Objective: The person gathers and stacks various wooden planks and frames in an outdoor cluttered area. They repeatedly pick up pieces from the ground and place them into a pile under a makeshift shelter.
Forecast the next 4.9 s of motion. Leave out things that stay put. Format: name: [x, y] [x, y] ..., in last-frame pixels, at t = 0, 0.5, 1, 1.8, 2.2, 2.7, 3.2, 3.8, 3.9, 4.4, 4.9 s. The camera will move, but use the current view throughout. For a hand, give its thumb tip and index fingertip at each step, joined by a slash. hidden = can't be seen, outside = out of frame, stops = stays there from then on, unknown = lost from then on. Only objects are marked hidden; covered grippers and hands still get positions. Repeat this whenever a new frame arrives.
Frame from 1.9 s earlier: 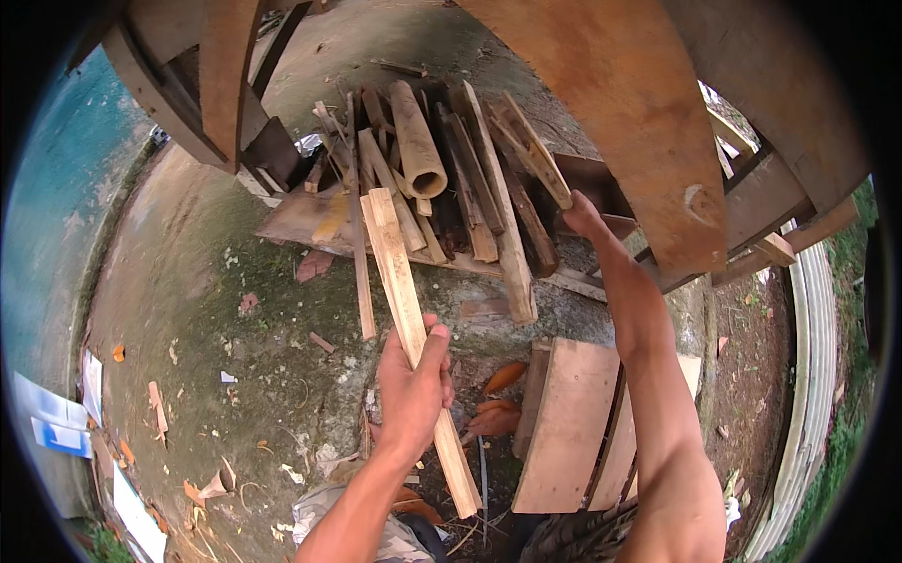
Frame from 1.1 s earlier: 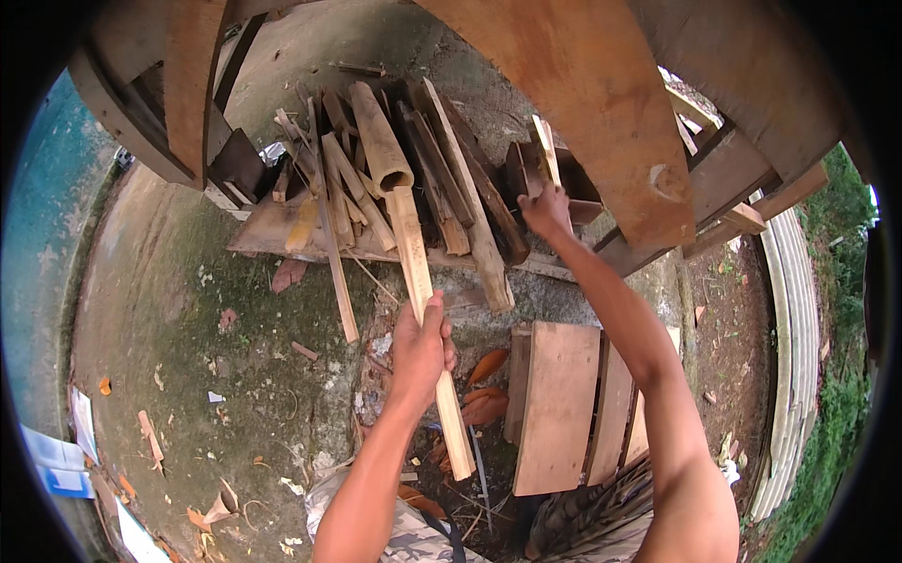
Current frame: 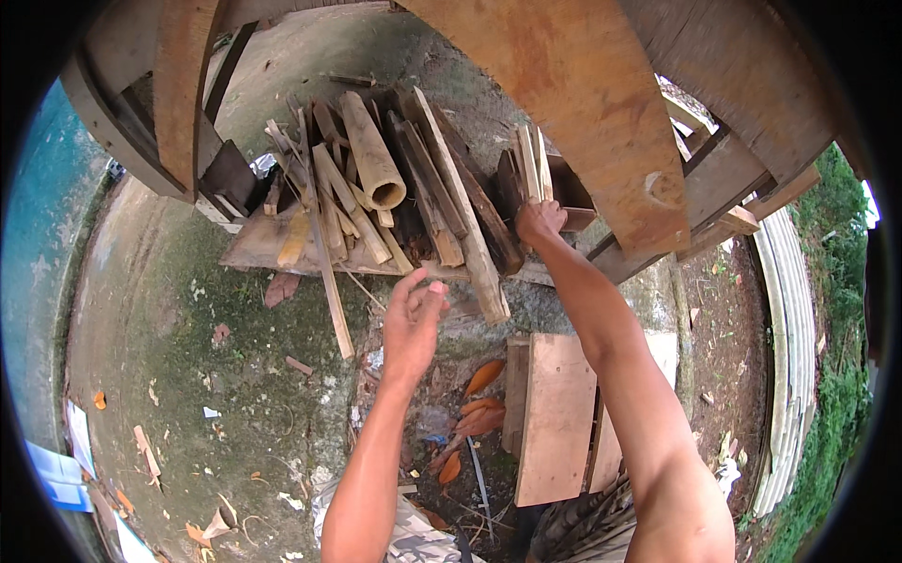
short bamboo slat: [526, 166] [521, 163] [518, 164] [533, 162] [539, 183] hidden hidden hidden hidden hidden hidden
left hand: [438, 284]/[427, 274] [442, 291]/[429, 280] [457, 293]/[441, 281] [462, 300]/[441, 285] [458, 349]/[441, 339] outside outside unknown
right hand: [526, 218]/[535, 200] [532, 214]/[556, 187] [528, 210]/[540, 193] [545, 217]/[545, 190] [506, 262]/[510, 229] outside outside unknown

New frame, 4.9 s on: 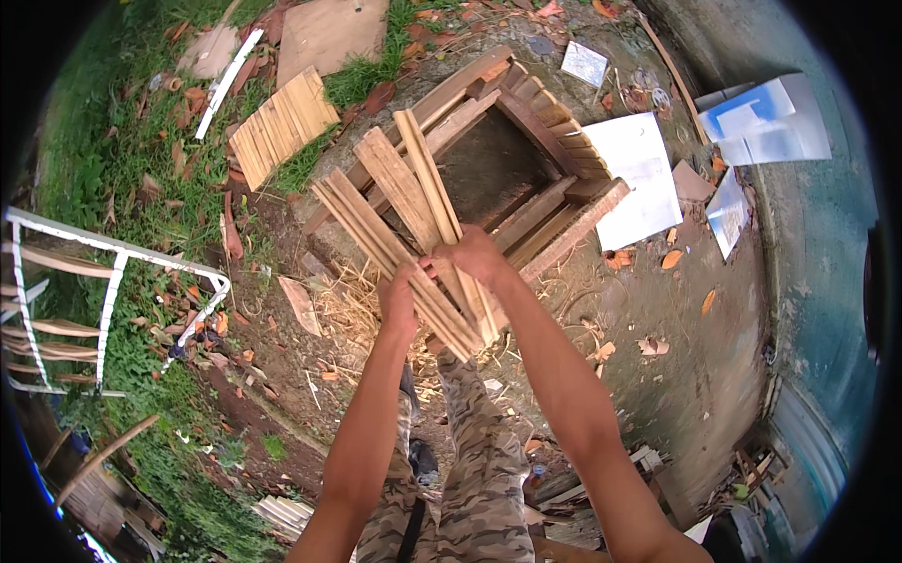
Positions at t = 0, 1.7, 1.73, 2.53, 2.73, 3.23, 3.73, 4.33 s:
bundle of long bamboo slats: [411, 239] [469, 407] [471, 412] [534, 422] [547, 437] [554, 465] [566, 457] [563, 442]
left hand: [413, 264]/[419, 262] [515, 508]/[511, 498] [517, 511]/[514, 501] [563, 499]/[565, 491] [571, 500]/[573, 494] [573, 511]/[573, 501] stops
right hand: [434, 256]/[434, 251] [483, 532]/[498, 516] [486, 534]/[500, 519] [536, 516]/[552, 512] [542, 515]/[556, 515] [539, 512]/[547, 518] [541, 516]/[543, 524] [549, 511]/[554, 516]

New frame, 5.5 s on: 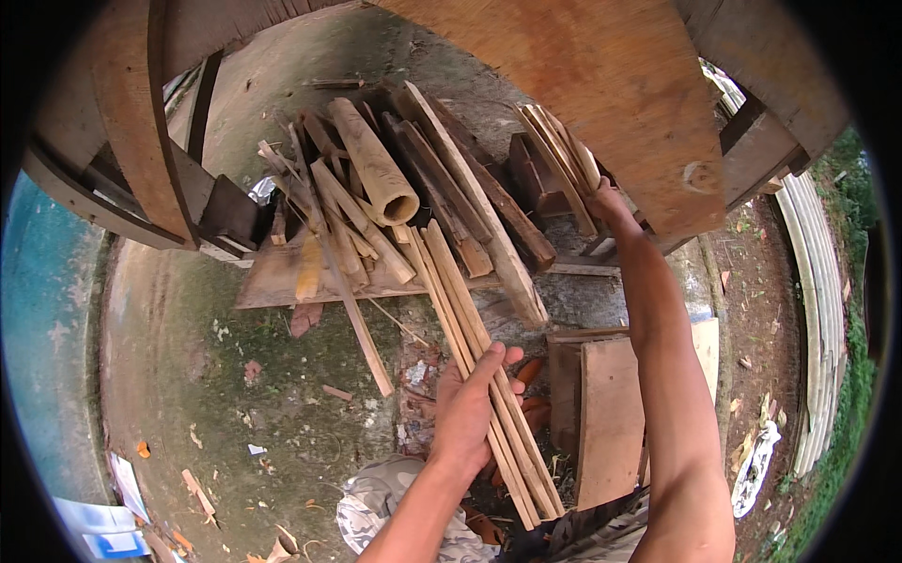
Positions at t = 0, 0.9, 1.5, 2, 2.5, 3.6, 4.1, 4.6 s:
bundle of long bamboo slats: [482, 373] [471, 369] [458, 371] [459, 370] [444, 383] stops
handful of bamboo slats: [567, 162] [551, 158] [552, 143] [557, 151] stops
left hand: [499, 346]/[495, 343] [486, 338]/[485, 340] [470, 342]/[467, 342] [472, 343]/[473, 348] [461, 366]/[458, 366] [476, 385]/[468, 380] stops
right hand: [586, 198]/[598, 183] [561, 189]/[581, 168] [572, 179]/[572, 162] [571, 203]/[603, 187] [583, 198]/[593, 192] [561, 199]/[550, 165] [562, 197]/[560, 160] [565, 189]/[598, 180]

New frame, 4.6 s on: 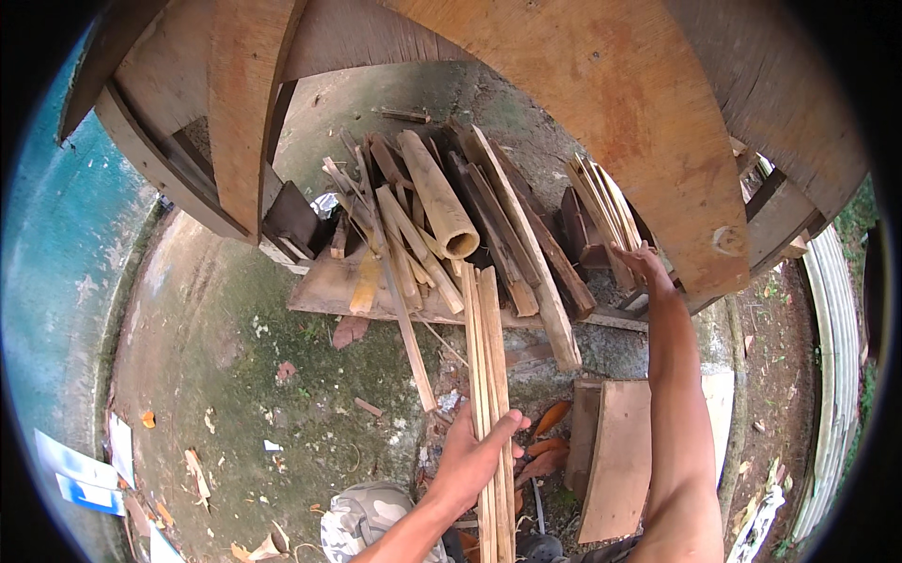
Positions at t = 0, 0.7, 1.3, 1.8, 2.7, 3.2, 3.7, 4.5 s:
bundle of long bamboo slats: [489, 408] [510, 342] [494, 359] [473, 379] [473, 344] [612, 197] [615, 209] [616, 208]
few bamboo slats: hidden hidden [592, 247] [608, 207] [612, 225] hidden hidden hidden
left hand: [516, 413]/[507, 405] [521, 339]/[527, 333] [497, 340]/[509, 341] [474, 357]/[494, 360] [485, 339]/[496, 336] [534, 360]/[518, 349] [552, 383]/[531, 364] [570, 387]/[541, 369]
right hand: [609, 246]/[639, 239] [520, 432]/[525, 391] [601, 330]/[611, 316] [626, 246]/[631, 241] [511, 414]/[508, 394] [618, 242]/[629, 215] [632, 252]/[630, 234] [623, 256]/[618, 238]

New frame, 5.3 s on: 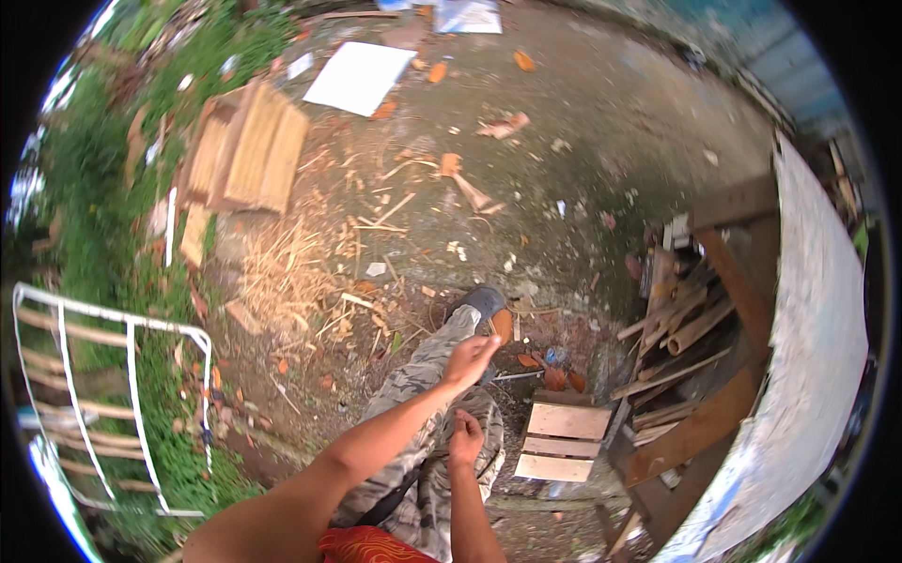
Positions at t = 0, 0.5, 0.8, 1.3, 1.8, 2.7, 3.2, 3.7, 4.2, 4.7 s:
bamboo slat panel: [194, 235] [194, 235] [194, 235] [194, 235] [194, 235] [194, 235] [209, 226] [185, 225] [140, 229] [125, 256]
left hand: [496, 339]/[493, 349] [290, 370]/[302, 378] [226, 358]/[239, 360] [175, 355]/[186, 355] [144, 310]/[152, 312] [169, 263]/[173, 265] [200, 257]/[205, 268] [173, 263]/[185, 268] [135, 213]/[145, 217] [141, 176]/[145, 184]
right hand: [458, 418]/[457, 414] [551, 441]/[550, 444] [438, 314]/[442, 320] [198, 221]/[208, 220] [211, 198]/[215, 201] [201, 205]/[208, 204] [218, 195]/[228, 185] [177, 199]/[189, 196] [119, 218]/[134, 220] [101, 300]/[116, 302]

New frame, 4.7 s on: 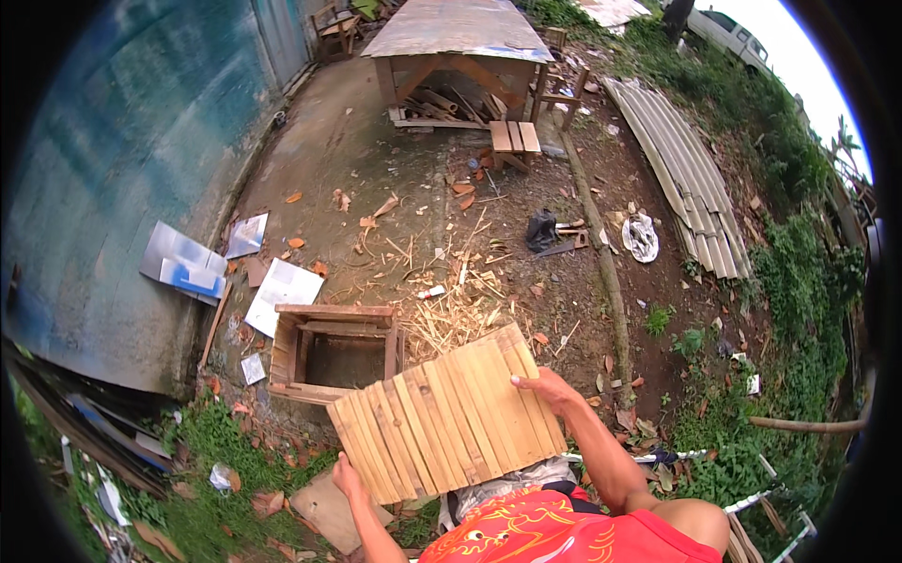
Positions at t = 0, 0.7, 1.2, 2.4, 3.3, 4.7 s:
bamboo slat panel: [448, 418] [487, 272] [506, 224] [484, 107] [464, 115] [465, 100]
left hand: [337, 453]/[350, 454] [370, 293]/[382, 305] [427, 221]/[424, 239] [439, 116]/[429, 129] [479, 162]/[466, 173] [474, 160]/[461, 171]
right hand: [512, 381]/[509, 377] [559, 243]/[549, 255] [569, 225]/[565, 232] [515, 97]/[515, 107] [493, 111]/[494, 120] [469, 115]/[473, 117]

